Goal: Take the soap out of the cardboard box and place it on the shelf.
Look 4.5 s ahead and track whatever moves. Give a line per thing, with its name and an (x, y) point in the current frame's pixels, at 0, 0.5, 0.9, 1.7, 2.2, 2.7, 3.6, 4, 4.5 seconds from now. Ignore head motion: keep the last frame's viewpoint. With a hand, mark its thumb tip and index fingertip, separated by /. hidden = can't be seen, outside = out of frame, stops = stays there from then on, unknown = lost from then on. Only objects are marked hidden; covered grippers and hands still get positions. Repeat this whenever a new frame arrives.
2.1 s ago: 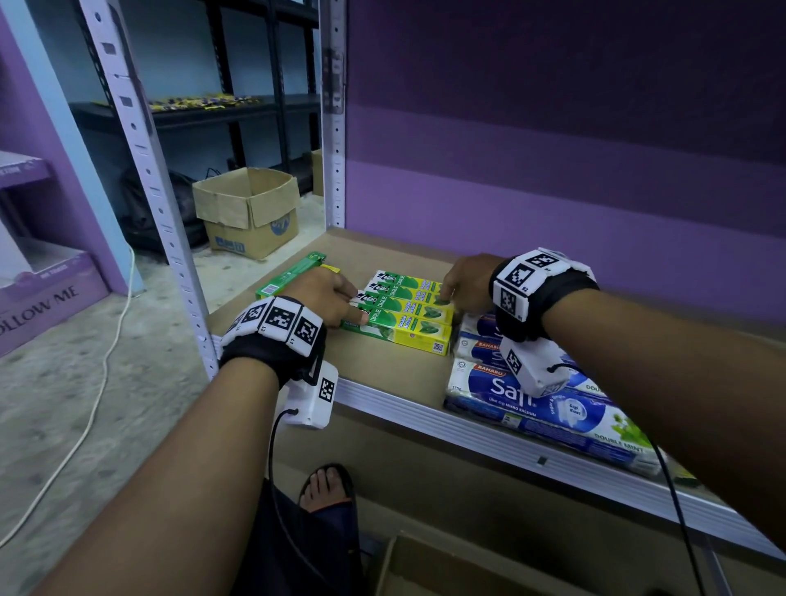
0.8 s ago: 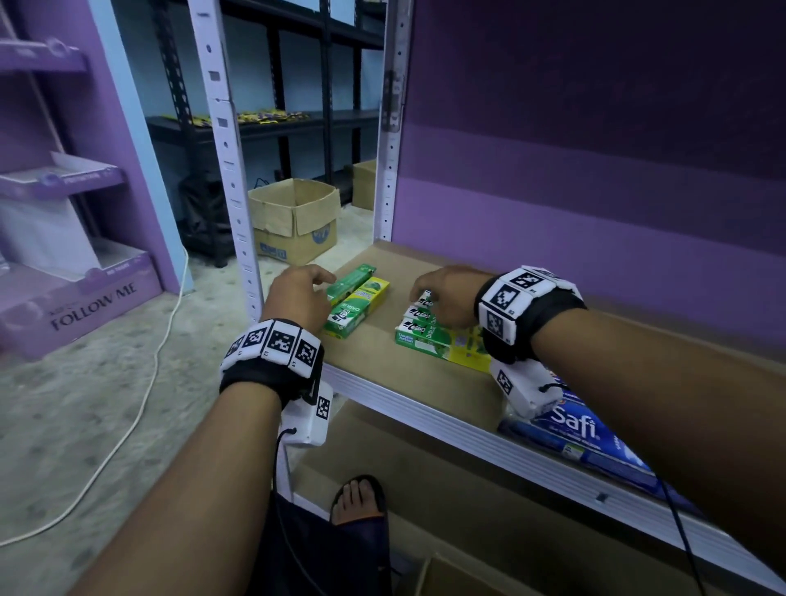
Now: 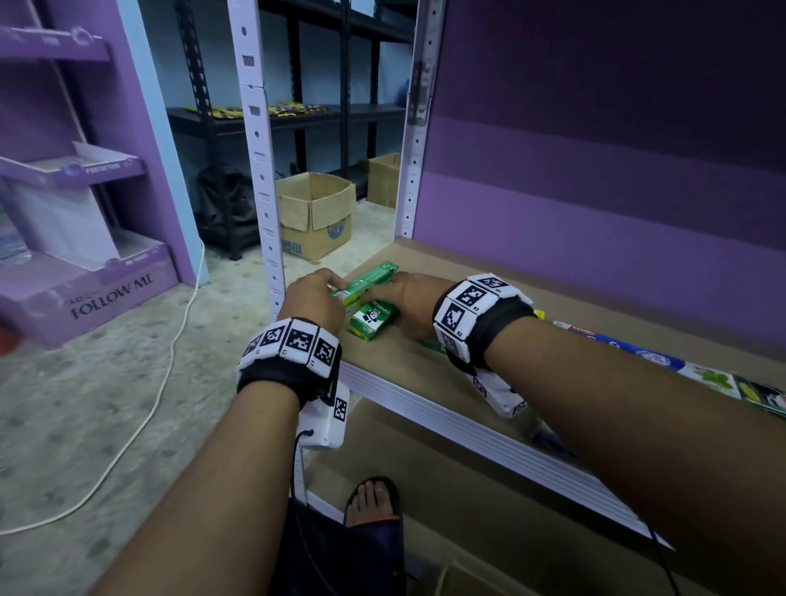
green and yellow Darlie toothpaste box: (366, 283) (364, 283) (363, 286) (380, 255) (389, 256) (402, 266) (445, 294) (460, 291) (464, 332)
green and yellow Darlie toothpaste box: (373, 316) (379, 318) (391, 304) (465, 315) (482, 373) (490, 382) (588, 451) stops
left hand: (329, 296)/(344, 285) (328, 295)/(342, 284) (345, 303)/(351, 282) (350, 271)/(354, 251) (354, 274)/(357, 258) (363, 280)/(370, 264) (385, 291)/(402, 287) (407, 285)/(417, 272) (450, 315)/(459, 308)
right hand: (403, 320)/(365, 295) (395, 326)/(373, 300) (402, 314)/(385, 289) (432, 278)/(445, 271) (439, 356)/(454, 336) (473, 378)/(477, 336) (475, 319)/(479, 286) (502, 266)/(505, 254) (500, 291)/(493, 241)

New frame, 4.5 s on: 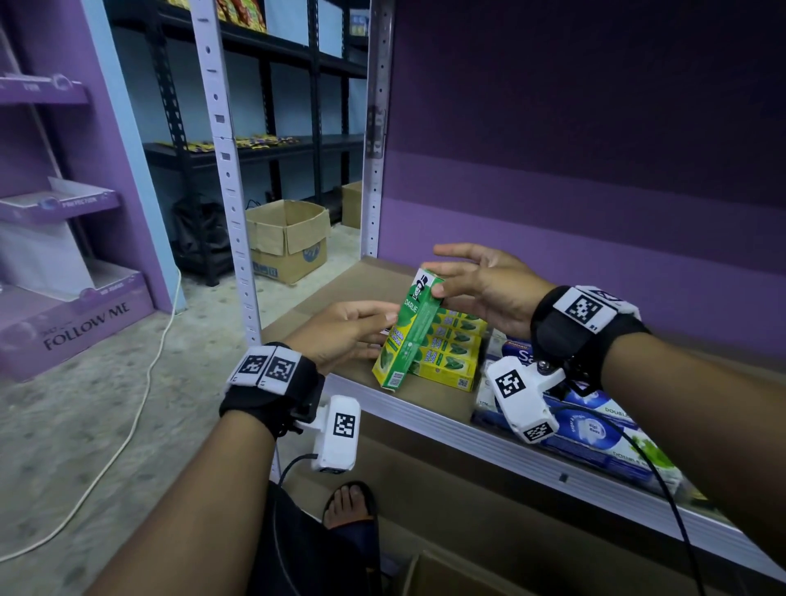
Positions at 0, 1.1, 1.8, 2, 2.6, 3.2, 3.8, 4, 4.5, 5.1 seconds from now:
green and yellow Darlie toothpaste box: (408, 329) (403, 323) (404, 372) (413, 380) (417, 384) (415, 382) (425, 388) stops
left hand: (397, 317)/(407, 312) (387, 299)/(374, 290) (378, 365)/(364, 349) (380, 367)/(367, 349) (384, 370)/(372, 355) (388, 367)/(369, 345) (516, 401)/(498, 377) (565, 432)/(550, 407) (599, 417)/(583, 399) (582, 386)/(562, 391)
right hand: (435, 294)/(430, 254) (412, 369)/(424, 332) (430, 402)/(428, 367) (419, 360)/(442, 353) (452, 331)/(454, 306) (469, 333)/(460, 315) (642, 401)/(615, 373) (715, 444)/(677, 408) (717, 443)/(679, 416) (633, 397)/(616, 411)

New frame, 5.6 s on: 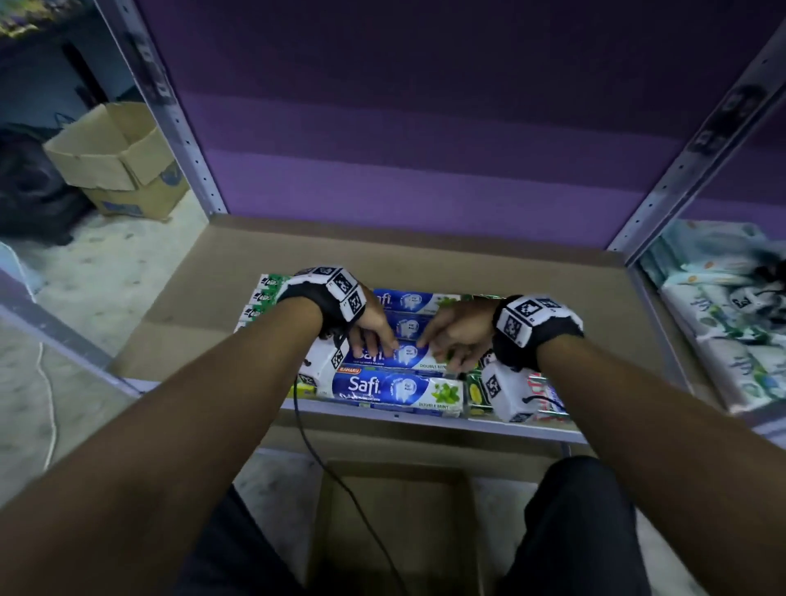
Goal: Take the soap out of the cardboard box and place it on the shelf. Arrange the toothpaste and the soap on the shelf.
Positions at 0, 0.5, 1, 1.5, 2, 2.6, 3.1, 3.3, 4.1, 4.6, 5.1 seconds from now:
left hand: (399, 347)/(389, 355) (387, 379)/(364, 379) (398, 356)/(385, 370) unknown
right hand: (435, 350)/(423, 355) (472, 384)/(462, 386) (506, 360)/(484, 373) unknown

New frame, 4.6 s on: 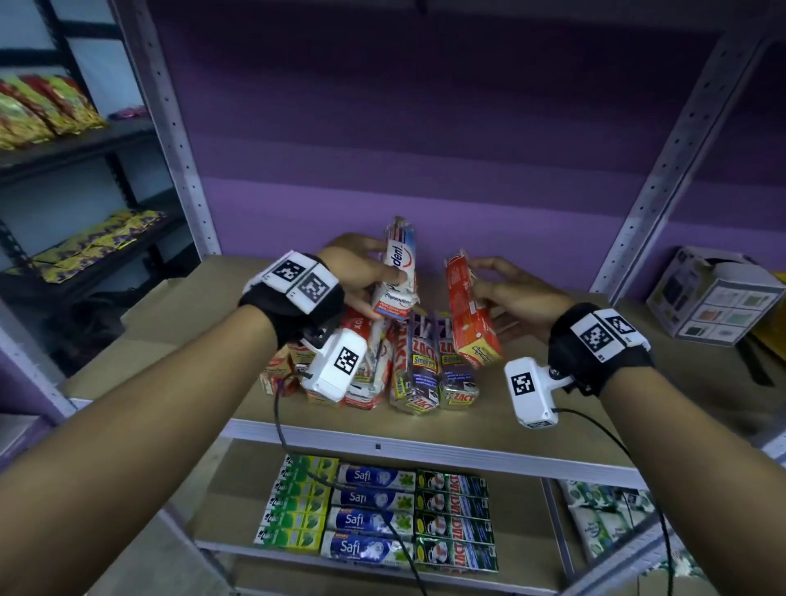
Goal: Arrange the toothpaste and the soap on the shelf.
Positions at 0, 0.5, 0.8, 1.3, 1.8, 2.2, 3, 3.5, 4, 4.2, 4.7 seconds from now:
white Pepsodent toothpaste box: (397, 270) (264, 266) (227, 303) (238, 345) (238, 363) stops
red and gold Colgate toothpaste box: (469, 310) (341, 274) (290, 297) (280, 328) (283, 307) stops
Zact Smokers toothpaste box: (456, 372) (456, 372) (456, 372) (456, 372) (456, 372) (456, 372) (456, 362) (481, 362) (507, 363) (511, 364) (516, 363)
Zact Smokers toothpaste box: (416, 365) (416, 365) (416, 365) (416, 365) (416, 365) (416, 365) (418, 362) (419, 371) (420, 376) (448, 387) (491, 399)
left hand: (404, 280)/(399, 258) (266, 273)/(264, 249) (229, 309)/(230, 288) (246, 347)/(246, 329) (246, 329)/(244, 332) (306, 264)/(318, 267) (403, 352)/(412, 341) (405, 368)/(435, 350) (418, 366)/(431, 351) (422, 388)/(450, 370) (483, 403)/(488, 369)
right hand: (472, 289)/(465, 268) (333, 246)/(327, 236) (269, 266)/(275, 258) (265, 302)/(278, 299) (310, 274)/(312, 273) (417, 272)/(410, 280) (434, 361)/(449, 334) (482, 373)/(474, 344) (530, 373)/(511, 354) stops

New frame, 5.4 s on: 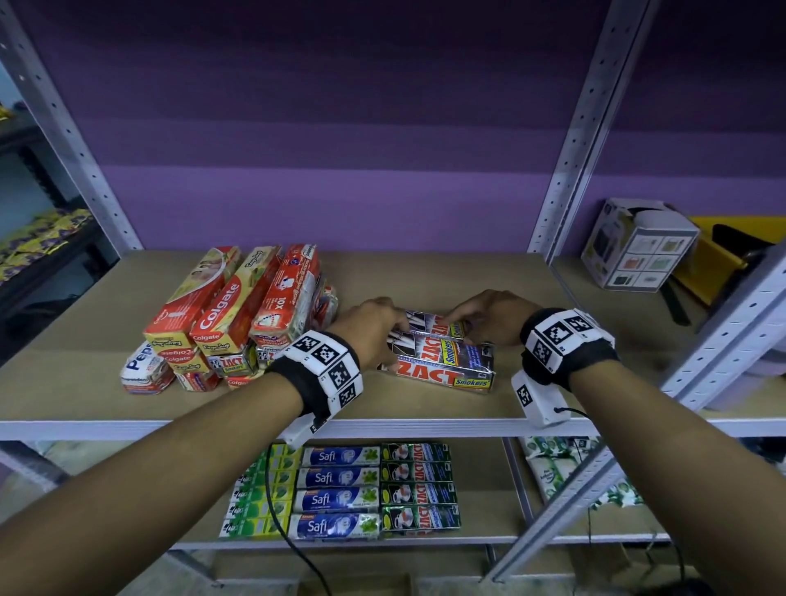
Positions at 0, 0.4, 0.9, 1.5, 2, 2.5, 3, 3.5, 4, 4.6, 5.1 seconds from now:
Zact Smokers toothpaste box: (438, 327) (421, 318) (418, 311) (439, 291) (296, 288) stops
Zact Smokers toothpaste box: (440, 361) (434, 358) (429, 349) (443, 321) (335, 317) stops
red and white Pepsodent toothpaste box: (286, 295) (286, 295) (286, 295) (286, 295) (286, 295) (286, 295) (238, 304) (273, 302) (323, 341) (315, 349) (315, 349)
red and gold Colgate toothpaste box: (236, 300) (236, 300) (236, 300) (236, 300) (236, 300) (236, 300) (227, 301) (238, 304) (248, 290) (185, 257) (131, 290)
Zact Smokers toothpaste box: (273, 353) (273, 353) (273, 353) (273, 353) (273, 353) (273, 353) (273, 353) (273, 353) (273, 353) (273, 353) (270, 330)
left hand: (396, 364)/(408, 331) (398, 355)/(409, 325) (395, 343)/(405, 315) (401, 327)/(411, 303) (374, 284)/(371, 282) (248, 272)/(249, 274) (225, 279)/(226, 282) (273, 291)/(231, 284) (281, 291)/(241, 278) (216, 253)/(168, 245) (163, 280)/(119, 291)
right hand: (470, 339)/(441, 326) (442, 368)/(438, 336) (455, 354)/(437, 325) (463, 326)/(447, 293) (440, 304)/(422, 289) (324, 280)/(312, 264) (270, 282)/(271, 272) (295, 280)/(301, 263) (327, 319)/(334, 305) (296, 297)/(303, 280) (261, 310)/(277, 286)

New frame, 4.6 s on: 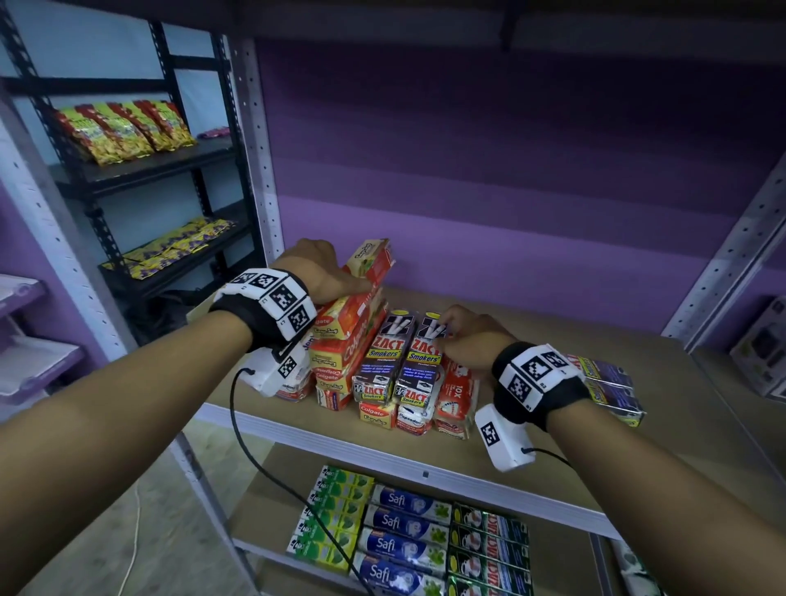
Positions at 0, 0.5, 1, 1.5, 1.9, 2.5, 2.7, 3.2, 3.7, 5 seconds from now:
red and gold Colgate toothpaste box: (354, 289) (300, 307) (304, 332) stops
Zact Smokers toothpaste box: (421, 360) (416, 370) (421, 367) (444, 354) (496, 357) (550, 404) (555, 414) (564, 421) (569, 421) (590, 423)
Zact Smokers toothpaste box: (384, 356) (384, 356) (384, 356) (384, 356) (386, 366) (421, 331) (431, 332) (460, 345) (499, 341) (594, 355)
left hand: (378, 289)/(331, 273) (322, 303)/(285, 304) (326, 325)/(290, 321) (361, 303)/(350, 290) (415, 328)/(394, 318) (406, 358)/(394, 340) (416, 355)/(408, 332) (461, 343)/(437, 315) (487, 340)/(480, 334) (531, 326)/(505, 317)
right hand: (431, 340)/(437, 325) (398, 346)/(409, 324) (407, 354)/(413, 330) (440, 351)/(428, 321) (503, 368)/(481, 332) (567, 420)/(526, 377) (577, 428)/(535, 393) (584, 431)/(542, 402) (583, 430)/(558, 408) (611, 414)/(613, 353)

